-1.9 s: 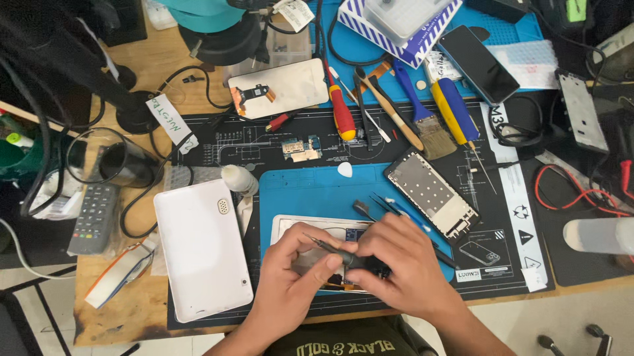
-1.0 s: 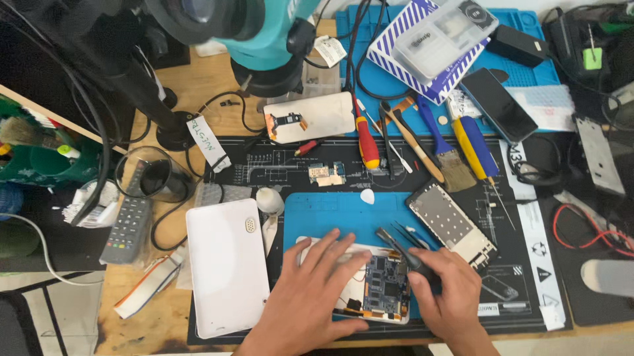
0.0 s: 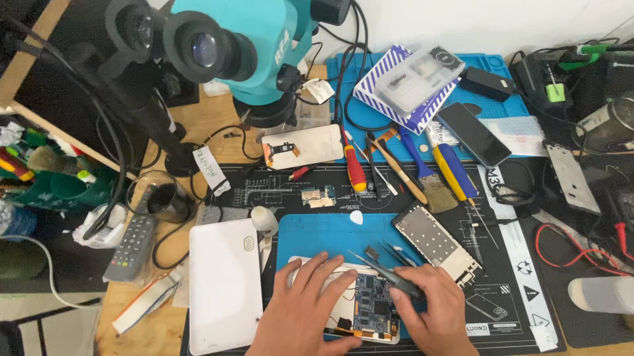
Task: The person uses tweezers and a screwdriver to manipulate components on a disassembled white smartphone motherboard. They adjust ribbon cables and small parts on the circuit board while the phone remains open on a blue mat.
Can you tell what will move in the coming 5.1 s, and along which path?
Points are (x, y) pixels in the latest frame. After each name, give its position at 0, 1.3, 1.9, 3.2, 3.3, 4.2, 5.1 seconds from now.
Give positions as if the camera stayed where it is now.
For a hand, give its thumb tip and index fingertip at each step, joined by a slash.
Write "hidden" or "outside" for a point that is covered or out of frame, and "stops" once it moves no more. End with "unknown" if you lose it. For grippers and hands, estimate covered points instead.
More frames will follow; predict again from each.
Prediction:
opened white phone with exposed blue motherboard: (343, 301) (343, 306) (348, 303) (350, 279) (350, 283) (356, 292) (324, 289)
grey metal tweezers: (390, 276) (418, 248) (434, 250) (408, 228) (410, 230) (411, 240) (409, 245)
left hand: (365, 349)/(354, 277) (350, 321)/(355, 267) (340, 291)/(349, 279) (314, 279)/(326, 273) (311, 284)/(323, 274) (312, 276)/(359, 262) (274, 264)/(349, 249)
right hand: (395, 294)/(400, 276) (416, 273)/(425, 249) (431, 272)/(435, 246) (400, 246)/(408, 243) (398, 247)/(408, 246) (394, 251)/(413, 252) (406, 261)/(413, 246)

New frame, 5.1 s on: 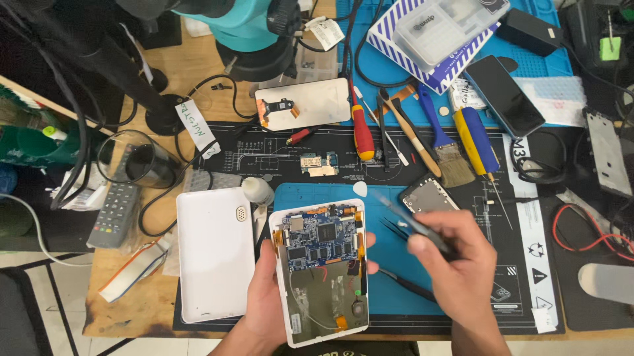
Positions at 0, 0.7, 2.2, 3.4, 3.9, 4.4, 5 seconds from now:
opened white phone with exposed blue motherboard: (322, 271) (338, 282) (337, 278) (329, 270) (335, 276) (338, 284) (340, 287)
grey metal tweezers: (418, 226) (402, 239) (403, 245) (454, 245) (429, 279) (425, 299) (422, 299)
left hand: (268, 244)/(351, 227) (282, 259)/(364, 247) (283, 261)/(367, 249) (280, 238)/(357, 218) (284, 242)/(365, 226) (287, 248)/(372, 238) (289, 255)/(376, 245)
right hand: (413, 243)/(421, 227) (406, 254)/(404, 245) (409, 252)/(408, 251) (485, 265)/(504, 252) (441, 301)/(470, 293) (439, 315)/(485, 323) (424, 319)/(454, 309)

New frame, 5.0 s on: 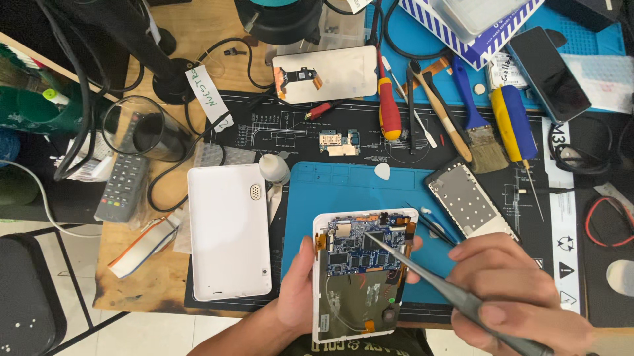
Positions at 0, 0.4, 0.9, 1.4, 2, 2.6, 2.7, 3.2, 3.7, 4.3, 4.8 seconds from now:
opened white phone with exposed blue motherboard: (362, 275) (362, 276) (354, 275) (353, 276) (345, 271) (344, 272) (344, 273) (345, 273) (347, 275) (346, 274) (346, 263)
grey metal tweezers: (456, 295) (452, 299) (500, 289) (506, 288) (479, 275) (483, 272) (480, 270) (473, 265) stops
left hand: (309, 240)/(400, 232) (308, 244)/(392, 234) (295, 239)/(396, 228) (297, 243)/(394, 231) (297, 254)/(380, 224) (289, 230)/(385, 229) (290, 230)/(383, 227) (291, 226)/(384, 224) (292, 228)/(387, 226) (296, 230)/(383, 228) (298, 219)/(387, 234)
right hand: (454, 314)/(496, 309) (448, 326)/(493, 311) (523, 311)/(586, 321) (515, 298)/(575, 311) (485, 301)/(526, 298) (487, 296)/(545, 297) (484, 293)/(545, 296) (482, 287)/(533, 287) (486, 285)/(522, 280) (473, 277)/(511, 286) (478, 273)/(507, 276)

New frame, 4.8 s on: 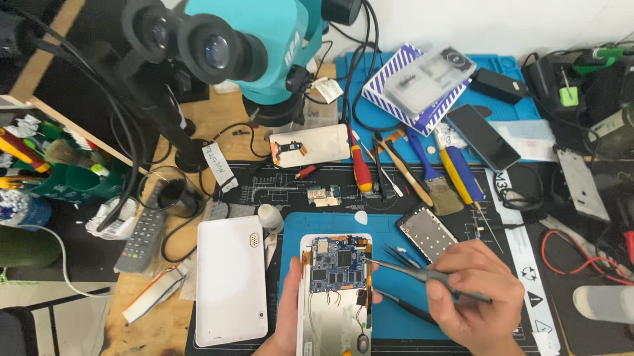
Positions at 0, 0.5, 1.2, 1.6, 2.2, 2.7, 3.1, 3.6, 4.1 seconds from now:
opened white phone with exposed blue motherboard: (335, 299) (334, 290) stops
grey metal tweezers: (428, 276) (435, 275) (428, 281) (424, 288) (415, 282) (416, 289) (441, 274) (432, 290) (439, 294)
left hand: (292, 260)/(370, 272) (290, 250)/(364, 249) (285, 251)/(356, 240) (282, 253)/(355, 244) (285, 254)/(361, 246) (293, 253)/(359, 245) (283, 244)/(355, 234) (280, 246)/(357, 237) (282, 249)/(358, 239)
right hand: (435, 286)/(456, 285) (448, 293)/(469, 288) (438, 300)/(450, 292) (430, 301)/(442, 301) (427, 301)/(439, 297) (427, 309)/(444, 302) (460, 295)/(477, 285) (451, 314)/(459, 301) (461, 311)/(477, 302)

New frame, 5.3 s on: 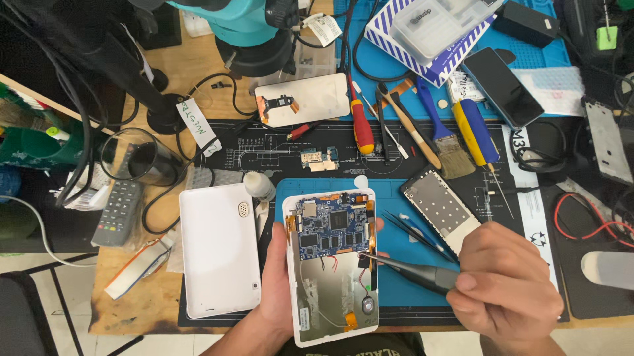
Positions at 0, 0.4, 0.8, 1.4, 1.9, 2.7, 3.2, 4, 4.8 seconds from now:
grey metal tweezers: (434, 275) (437, 275) (440, 275) (442, 271) (446, 268) (450, 268) (446, 269) (449, 268) (453, 270)
left hand: (278, 224)/(361, 213) (277, 223)/(361, 213) (277, 225)/(361, 215) (277, 227)/(359, 213) (275, 228)/(359, 212) (276, 226)/(360, 212) (277, 226)/(361, 212) (278, 231)/(364, 215) (272, 239)/(364, 219)
right hand: (457, 302)/(463, 282) (465, 298)/(473, 282) (467, 292)/(481, 281) (466, 293)/(481, 280) (475, 284)/(499, 280) (481, 271)/(500, 276) (474, 281)/(497, 279) (476, 284)/(499, 278) (484, 280)/(504, 278)

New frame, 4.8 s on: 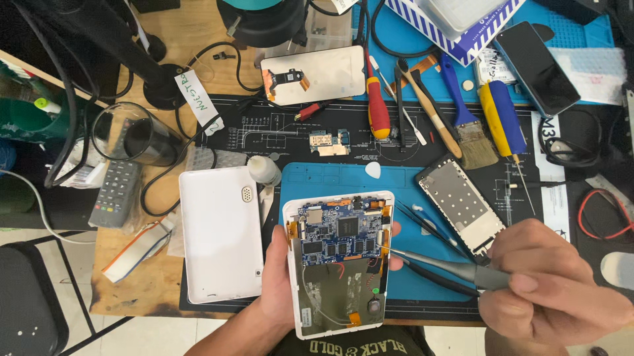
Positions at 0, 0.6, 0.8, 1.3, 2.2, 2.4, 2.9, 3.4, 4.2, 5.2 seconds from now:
opened white phone with exposed blue motherboard: (339, 263) (337, 265) (340, 267) (309, 252) (326, 256) (321, 251) (340, 250) (361, 258) (359, 253) (352, 257)
grey metal tweezers: (474, 273) (496, 280) (489, 265) (451, 214) (448, 200) (430, 254) (449, 273) (466, 279) (463, 274) (463, 248)
small brush with curved black handle: (416, 269) (416, 269) (416, 269) (416, 269) (416, 269) (416, 269) (438, 267) (464, 277) (465, 272) (453, 241)
left hand: (279, 231)/(377, 212) (276, 231)/(375, 212) (283, 234)/(373, 213) (245, 213)/(329, 193) (274, 215)/(352, 217) (274, 223)/(318, 212) (329, 234)/(304, 180) (351, 249)/(340, 188) (342, 256)/(345, 192) (377, 320)/(383, 215)
right hand: (508, 287)/(532, 287) (531, 283)/(558, 298) (518, 298)/(537, 283) (462, 236)/(487, 214) (468, 221)/(459, 213) (410, 280)/(426, 235) (448, 285)/(458, 278) (468, 292)/(476, 285) (455, 286)/(462, 275) (454, 257)/(456, 240)

